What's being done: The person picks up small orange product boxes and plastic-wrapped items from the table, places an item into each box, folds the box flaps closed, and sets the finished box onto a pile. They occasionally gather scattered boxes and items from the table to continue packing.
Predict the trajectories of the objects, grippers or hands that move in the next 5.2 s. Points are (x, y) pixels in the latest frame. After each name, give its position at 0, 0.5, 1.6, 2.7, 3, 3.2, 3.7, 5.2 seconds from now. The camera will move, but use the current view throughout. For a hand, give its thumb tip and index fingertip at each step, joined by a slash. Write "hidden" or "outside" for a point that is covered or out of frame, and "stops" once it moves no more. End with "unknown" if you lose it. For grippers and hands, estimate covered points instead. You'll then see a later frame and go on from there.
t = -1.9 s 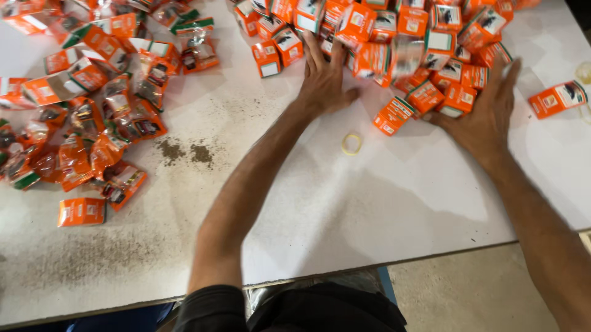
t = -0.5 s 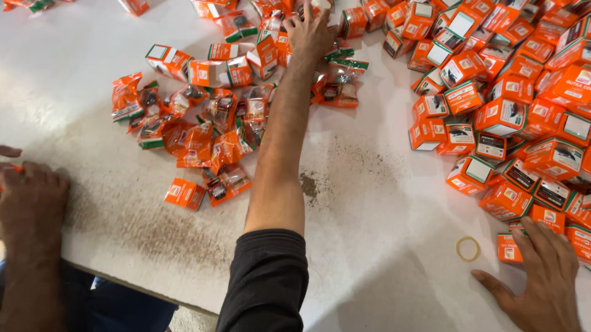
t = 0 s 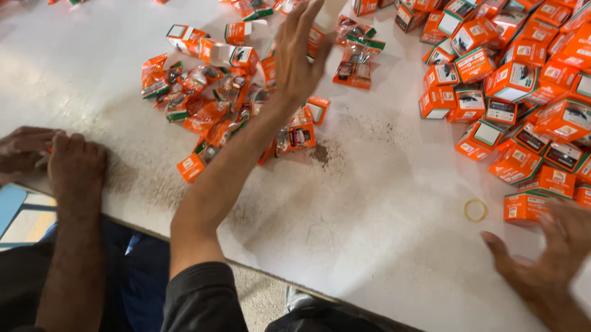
orange product box: hidden (402, 179) (383, 189) (375, 192) (375, 192) (376, 196) (376, 196) hidden
orange product box: (314, 111) (314, 111) (314, 111) (314, 111) (314, 111) (314, 111) (314, 111) (422, 181)
plastic-wrapped item: (297, 135) (296, 125) (387, 199) (376, 199) hidden hidden hidden hidden
plastic-wrapped item: (357, 63) (357, 63) (357, 63) (357, 63) (357, 63) (357, 63) (357, 63) (373, 126)
left hand: (334, 37)/(325, 13) (313, 143)/(316, 111) (376, 199)/(383, 183) (377, 192)/(378, 186) (375, 185)/(374, 185) (371, 189)/(383, 176) (373, 213)/(377, 200) (365, 135)/(367, 118)
right hand: (480, 232)/(535, 202) (390, 195)/(407, 167) (375, 216)/(383, 187) (380, 213)/(385, 200) (378, 213)/(386, 194) (376, 213)/(394, 190) (374, 212)/(394, 185) (383, 194)/(398, 166)

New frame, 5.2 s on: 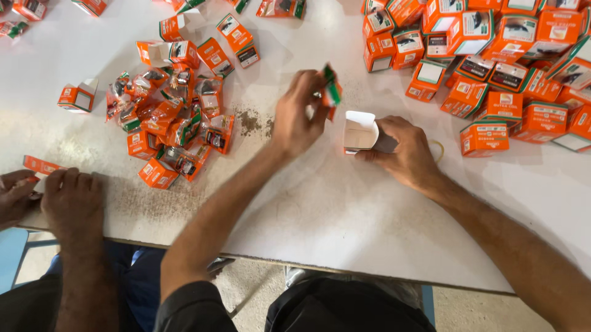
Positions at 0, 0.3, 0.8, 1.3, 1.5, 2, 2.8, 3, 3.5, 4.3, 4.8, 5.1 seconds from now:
orange product box: (360, 135) (349, 134) (351, 141) (346, 145) (347, 146) (347, 154) hidden hidden hidden hidden hidden hidden
orange product box: (215, 58) (215, 58) (215, 58) (215, 58) (215, 58) (215, 58) (237, 40) (349, 117) (364, 120) (350, 139) (346, 142) (345, 141)
plastic-wrapped item: (329, 91) (350, 155) (353, 149) (342, 150) hidden hidden hidden hidden hidden hidden hidden hidden
plastic-wrapped item: (282, 7) (282, 7) (282, 7) (282, 7) (282, 7) (282, 7) (282, 7) (282, 7) (305, 55) (353, 152) (353, 145) hidden
left hand: (327, 103)/(324, 85) (347, 162)/(348, 138) (352, 145)/(342, 134) (338, 153)/(348, 140) (345, 143)/(350, 139) (350, 165)/(352, 150) (273, 33)/(244, 14) (337, 106)/(344, 82) unknown
right hand: (358, 158)/(367, 127) (352, 166)/(355, 137) (351, 173)/(359, 138) (363, 169)/(352, 141) (359, 168)/(355, 145) (357, 166)/(365, 138) (367, 138)/(380, 101) (376, 140)/(379, 101) (366, 148)/(371, 114) (359, 164)/(358, 129) (352, 164)/(363, 125) (359, 161)/(355, 133)

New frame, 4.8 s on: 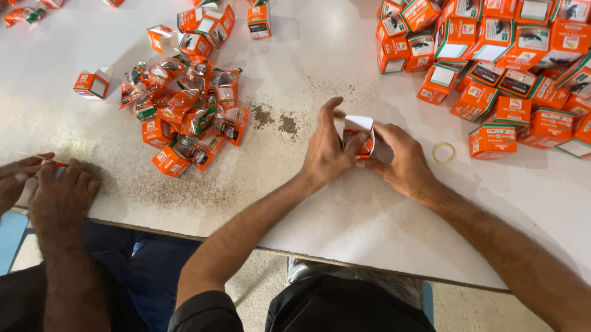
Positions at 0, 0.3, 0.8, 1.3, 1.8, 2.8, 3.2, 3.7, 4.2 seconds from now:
orange product box: (358, 138) (358, 138) (357, 143) (358, 148) (421, 52) hidden hidden hidden hidden
orange product box: (259, 20) (259, 20) (259, 20) (259, 20) (259, 20) (353, 136) (357, 145) (361, 143) (356, 141)
plastic-wrapped item: (232, 124) (232, 124) (232, 124) (232, 124) (232, 124) (254, 119) (324, 114) (361, 147) (356, 145)
left hand: (360, 134)/(348, 115) (355, 133)/(359, 128) (353, 136)/(358, 127) (360, 159)/(360, 150) (325, 105)/(321, 78) (245, 130)/(259, 106) (324, 136)/(325, 114) (365, 163)/(358, 140) (352, 140)/(349, 136)
right hand: (358, 164)/(371, 127) (365, 162)/(363, 134) (361, 160)/(367, 141) (362, 161)/(373, 133) (394, 108)/(429, 72) (360, 156)/(371, 119) (364, 164)/(369, 138) (358, 170)/(362, 142) (357, 166)/(373, 131)

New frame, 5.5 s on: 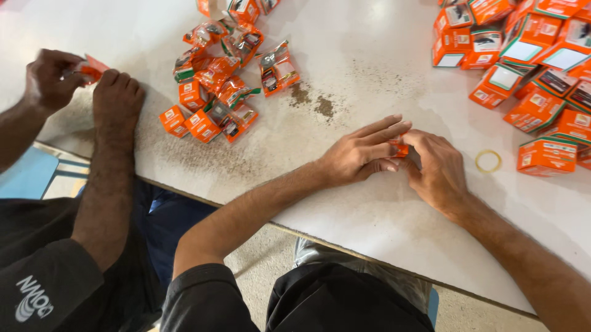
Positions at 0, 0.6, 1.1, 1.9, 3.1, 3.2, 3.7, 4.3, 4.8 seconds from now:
orange product box: (395, 148) (517, 74) stops
orange product box: (243, 9) (246, 5) (393, 132) (383, 137) (379, 138) (378, 138) (377, 142) (380, 151) (382, 150)
plastic-wrapped item: (279, 69) (279, 69) (275, 67) (389, 142) (382, 140) (383, 140) hidden hidden hidden
left hand: (395, 171)/(400, 151) (267, 10)/outside (322, 102)/(334, 54) (376, 151)/(384, 127) (370, 144)/(367, 136) (371, 139)/(365, 135) (375, 138)/(378, 136) (376, 167)/(378, 153) (369, 178)/(384, 156)
right hand: (401, 159)/(404, 140) (405, 143)/(432, 101) (392, 152)/(411, 112) (388, 164)/(391, 130) (380, 167)/(402, 129) (381, 164)/(399, 136) (381, 164)/(383, 149) (378, 169)/(395, 121) (385, 171)/(386, 144)

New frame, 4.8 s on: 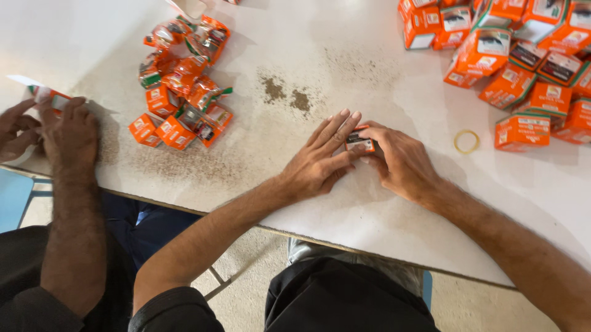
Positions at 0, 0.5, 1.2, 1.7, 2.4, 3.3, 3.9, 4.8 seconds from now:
orange product box: hidden outside (371, 113) (378, 131) (361, 123) (363, 132) (366, 137) hidden
plastic-wrapped item: (210, 39) (211, 38) (213, 38) (365, 136) (360, 129) hidden hidden hidden
left hand: (354, 168)/(366, 145) outside (241, 52)/(232, 26) (349, 145)/(359, 125) (356, 130)/(349, 105) (356, 131)/(367, 116) (362, 153)/(361, 145) (275, 1)/outside
right hand: (369, 158)/(367, 132) (363, 149)/(369, 108) (372, 136)/(398, 86) (374, 147)/(378, 123) (358, 153)/(372, 121) (364, 150)/(373, 126) (370, 150)/(372, 131) (378, 136)/(384, 95)

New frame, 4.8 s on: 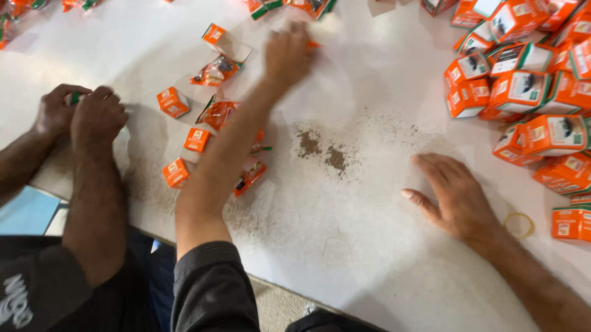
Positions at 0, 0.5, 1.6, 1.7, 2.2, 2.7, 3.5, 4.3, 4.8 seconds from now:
orange product box: (303, 44) (399, 187) (397, 184) (396, 184) (397, 183) (395, 187) (402, 201) hidden hidden
plastic-wrapped item: (248, 176) (245, 181) (416, 212) (409, 209) (404, 198) (393, 202) hidden hidden hidden
plastic-wrapped item: (216, 71) (216, 71) (216, 71) (216, 71) (216, 71) (216, 71) (216, 71) (245, 65) (271, 65)
left hand: (313, 51)/(307, 27) (295, 169)/(286, 158) (392, 209)/(397, 183) (397, 201)/(396, 184) (386, 175)/(373, 150) (387, 180)/(390, 171) (392, 217)/(402, 201) (267, 74)/(237, 52) (283, 72)/(263, 53)
right hand: (408, 193)/(419, 153) (393, 201)/(408, 167) (392, 208)/(397, 180) (390, 210)/(398, 181) (388, 206)/(409, 170) (401, 203)/(400, 184) (401, 204)/(408, 181) (412, 187)/(421, 147) (414, 185)/(418, 149)

